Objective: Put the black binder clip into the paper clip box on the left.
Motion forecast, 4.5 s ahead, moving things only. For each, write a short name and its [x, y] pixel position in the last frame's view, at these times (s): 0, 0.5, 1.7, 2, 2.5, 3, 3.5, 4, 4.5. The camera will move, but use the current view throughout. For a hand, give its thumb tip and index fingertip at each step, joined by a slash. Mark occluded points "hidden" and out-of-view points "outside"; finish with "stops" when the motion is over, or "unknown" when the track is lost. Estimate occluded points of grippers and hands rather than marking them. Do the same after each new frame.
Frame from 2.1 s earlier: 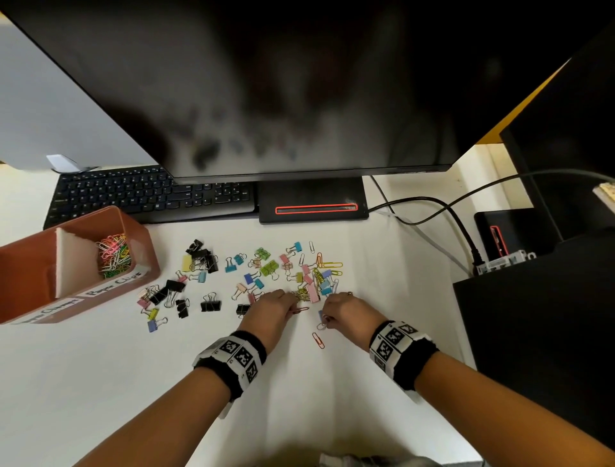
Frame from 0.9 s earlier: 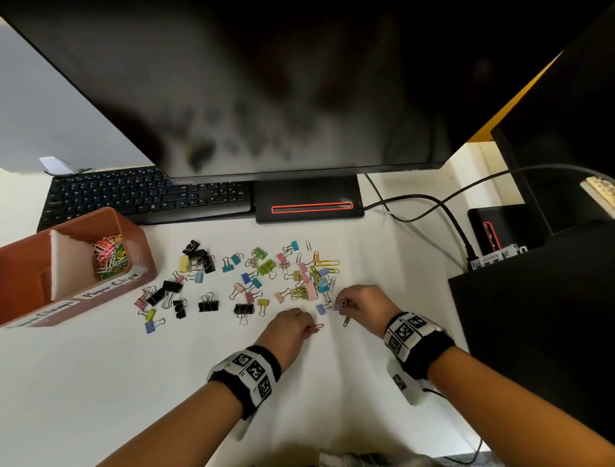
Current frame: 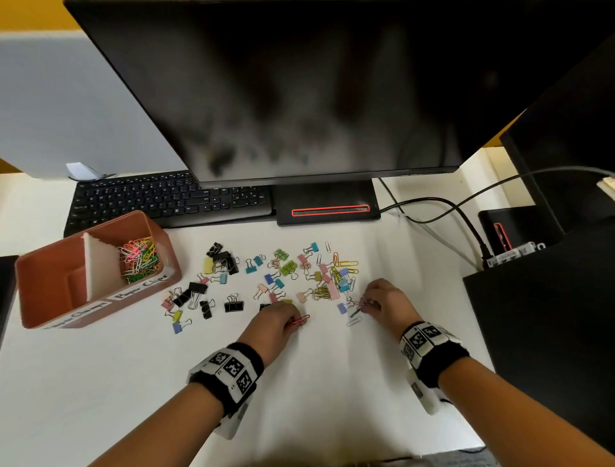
bunch of red paper clips: [301, 320] [325, 329] [137, 261] [107, 250] hidden hidden hidden hidden hidden
bunch of mixed paper clips: [359, 308] [362, 307] [197, 256] hidden hidden hidden hidden hidden hidden
left hand: [297, 320]/[299, 318] [322, 329]/[328, 317] [149, 265]/[145, 268] [112, 262]/[110, 255] [303, 300]/[306, 275] [317, 291]/[322, 283] [291, 281]/[291, 281] [331, 302]/[328, 297] [325, 294]/[324, 294]
right hand: [363, 310]/[365, 307] [365, 308]/[363, 307] [198, 262]/[200, 265] [103, 255]/[110, 227] [325, 300]/[336, 266] [352, 292]/[343, 289] [385, 289]/[383, 283] [361, 277]/[351, 277] [338, 301]/[334, 272]

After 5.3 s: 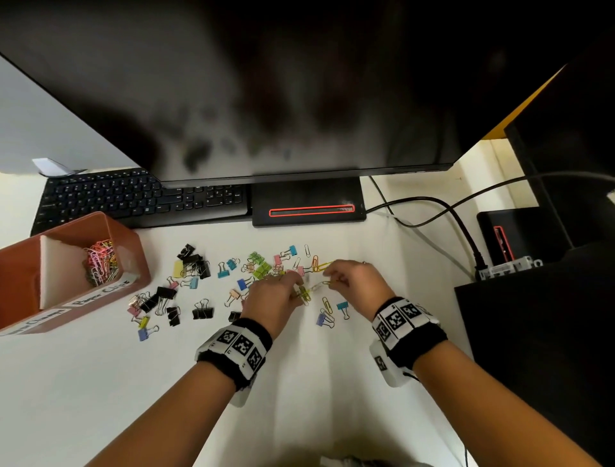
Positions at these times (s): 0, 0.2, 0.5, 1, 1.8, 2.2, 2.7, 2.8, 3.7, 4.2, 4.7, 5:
bunch of yellow paper clips: [304, 293] [305, 294] [307, 296] [303, 297] [332, 303] [311, 304] [294, 261] [295, 262] hidden hidden [308, 283] [272, 283]
bunch of yellow paper clips: hidden [324, 266] [318, 273] [319, 280] [336, 265] [311, 282] [323, 286] [325, 283] [305, 253] [324, 275] [331, 286] [318, 278]
left hand: [303, 295]/[301, 282] [306, 298]/[310, 275] [306, 295]/[304, 293] [294, 296]/[298, 296] [324, 302]/[329, 301] [306, 307]/[305, 305] [287, 260]/[290, 258] [292, 264]/[291, 260] [281, 273]/[282, 263] [280, 272]/[284, 259] [302, 284]/[303, 284] [269, 285]/[270, 286]
right hand: [332, 283]/[324, 276] [334, 268]/[318, 250] [321, 271]/[315, 265] [326, 277]/[326, 274] [340, 268]/[335, 257] [315, 280]/[310, 276] [322, 286]/[318, 281] [326, 284]/[323, 280] [311, 253]/[303, 250] [333, 270]/[322, 270] [337, 279]/[328, 280] [316, 271]/[309, 271]

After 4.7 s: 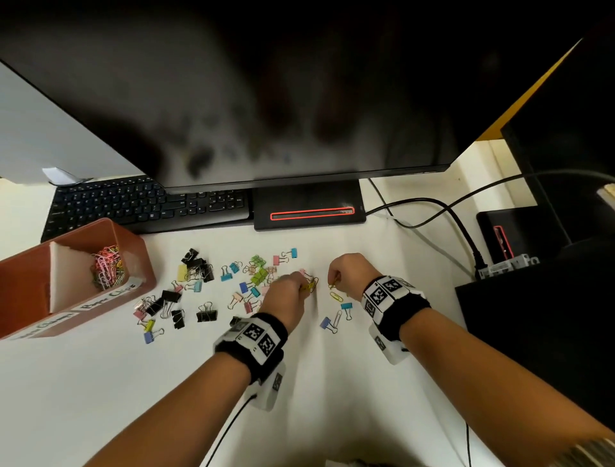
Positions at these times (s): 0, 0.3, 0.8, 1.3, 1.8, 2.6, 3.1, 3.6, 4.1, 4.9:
bunch of yellow paper clips: [309, 285] [273, 285] [81, 258] hidden hidden hidden hidden hidden hidden hidden
bunch of yellow paper clips: [332, 287] [319, 279] [78, 267] hidden hidden hidden hidden hidden hidden hidden
left hand: [304, 286]/[304, 286] [270, 287]/[272, 288] [77, 264]/[77, 262] [148, 281]/[159, 267] [316, 287]/[304, 279] [336, 279]/[340, 274] [328, 279]/[334, 276] [258, 282]/[259, 280] [262, 319]/[273, 289] [178, 350]/[187, 341]
right hand: [338, 280]/[329, 281] [317, 272]/[310, 273] [72, 254]/[59, 258] [209, 291]/[199, 288] [341, 323]/[331, 313] [349, 297]/[348, 299] [351, 294]/[341, 291] [370, 282]/[365, 276] [305, 314]/[303, 315] [211, 314]/[215, 319]

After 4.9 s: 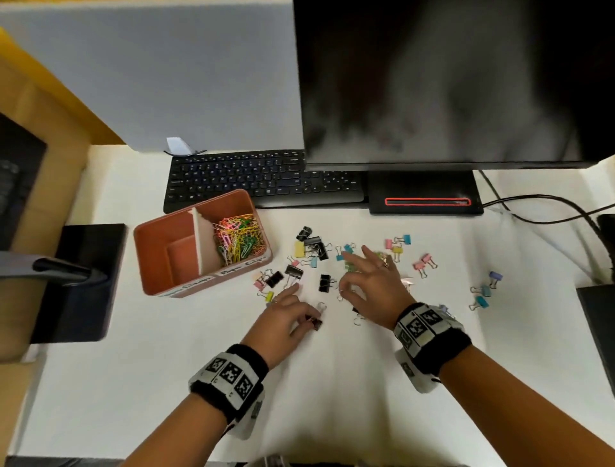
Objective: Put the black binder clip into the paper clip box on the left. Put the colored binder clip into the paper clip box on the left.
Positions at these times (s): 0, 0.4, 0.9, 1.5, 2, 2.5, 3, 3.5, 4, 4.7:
black binder clip: [305, 233] [305, 233] [305, 233] [305, 233] [305, 233] [305, 233] [304, 233] [311, 256] [317, 278] hidden
black binder clip: [294, 272] [295, 272] [291, 273] [291, 273] [291, 273] [291, 273] [291, 273] [300, 274] [314, 279] [238, 266]
black binder clip: [275, 279] [275, 279] [275, 279] [275, 279] [275, 279] [275, 279] [275, 279] [287, 279] [283, 282] [169, 245]
left hand: [311, 322]/[319, 314] [279, 319]/[286, 311] [274, 322]/[282, 313] [272, 312]/[273, 273] [259, 307]/[269, 298] [162, 247]/[159, 245] [242, 267]/[246, 254] [283, 298]/[284, 264] [275, 293]/[274, 285] [137, 243]/[147, 238]
right hand: [341, 291]/[343, 296] [303, 291]/[307, 296] [358, 306]/[359, 308] [315, 330]/[319, 335] [330, 314]/[329, 316] [171, 246]/[169, 246] [292, 238]/[287, 215] [296, 293]/[293, 268] [301, 291]/[302, 284] [153, 249]/[166, 228]

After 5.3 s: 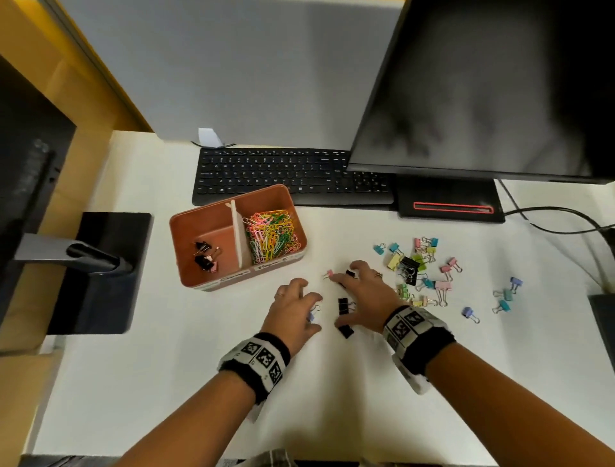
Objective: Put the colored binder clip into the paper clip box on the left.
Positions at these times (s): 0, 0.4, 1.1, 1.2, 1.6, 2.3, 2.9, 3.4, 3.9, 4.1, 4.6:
large black binder clip: [345, 330] [336, 314] [337, 305] [334, 305] [334, 309] [333, 315] [411, 302] [390, 309] [329, 281] [239, 238] hidden
black binder clip: [343, 306] [329, 291] [328, 295] [326, 294] [237, 250] [219, 236] [219, 236] [219, 236] [219, 236] hidden hidden
lavender binder clip: [310, 316] [302, 312] [291, 308] [290, 310] [199, 254] hidden hidden hidden hidden hidden hidden
left hand: [319, 327]/[322, 301] [307, 317]/[309, 308] [293, 315]/[297, 308] [294, 318]/[295, 311] [208, 260]/[206, 248] [314, 297]/[337, 271] [346, 315]/[353, 296] [368, 320]/[373, 309] [289, 276]/[281, 267] [206, 233]/[202, 240] [311, 262]/[307, 242]
right hand: [336, 325]/[331, 276] [329, 307]/[327, 288] [333, 300]/[324, 295] [330, 299]/[323, 293] [238, 262]/[233, 251] [338, 328]/[326, 302] [403, 311]/[400, 297] [386, 321]/[382, 299] [326, 293]/[316, 272] [229, 253]/[229, 226] [360, 270]/[366, 245]

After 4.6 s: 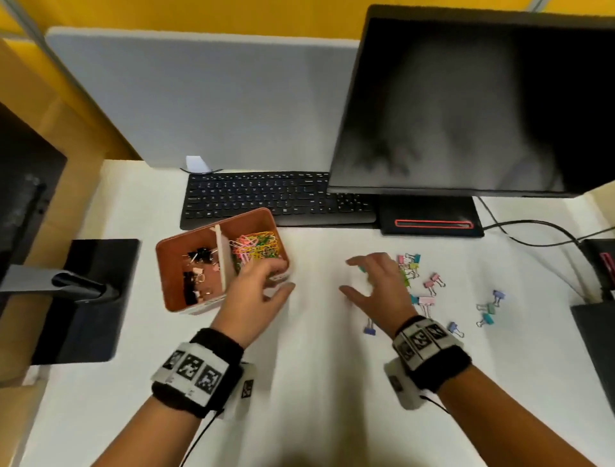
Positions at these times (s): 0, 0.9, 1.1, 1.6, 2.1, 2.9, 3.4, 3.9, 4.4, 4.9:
large yellow binder clip: [377, 280] [376, 283] [374, 287] [399, 281] [398, 279] [207, 262] [213, 262] stops
blue binder clip: [369, 331] [369, 331] [369, 331] [369, 331] [369, 331] [369, 331] [369, 331] [357, 308] [323, 308] [297, 312]
bunch of green binder clips: hidden [388, 306] [388, 306] [388, 306] [388, 306] [388, 306] [388, 306] [378, 307] [345, 317] [341, 314]
bunch of blue and green binder clips: hidden [360, 282] [356, 286] [353, 285] [345, 285] [256, 277] [189, 271] stops
left hand: [292, 284]/[288, 264] [375, 291]/[381, 275] [371, 294]/[377, 281] [366, 286]/[375, 267] [361, 286]/[366, 283] [176, 246]/[185, 246] [377, 337]/[366, 285] [365, 311]/[368, 301] [335, 312]/[336, 302] [308, 314]/[309, 306]
right hand: [342, 289]/[347, 265] [391, 288]/[391, 279] [389, 291]/[391, 278] [412, 283]/[422, 274] [416, 284]/[424, 273] [202, 261]/[202, 244] [390, 336]/[385, 287] [380, 316]/[377, 300] [358, 319]/[345, 293] [334, 322]/[330, 313]

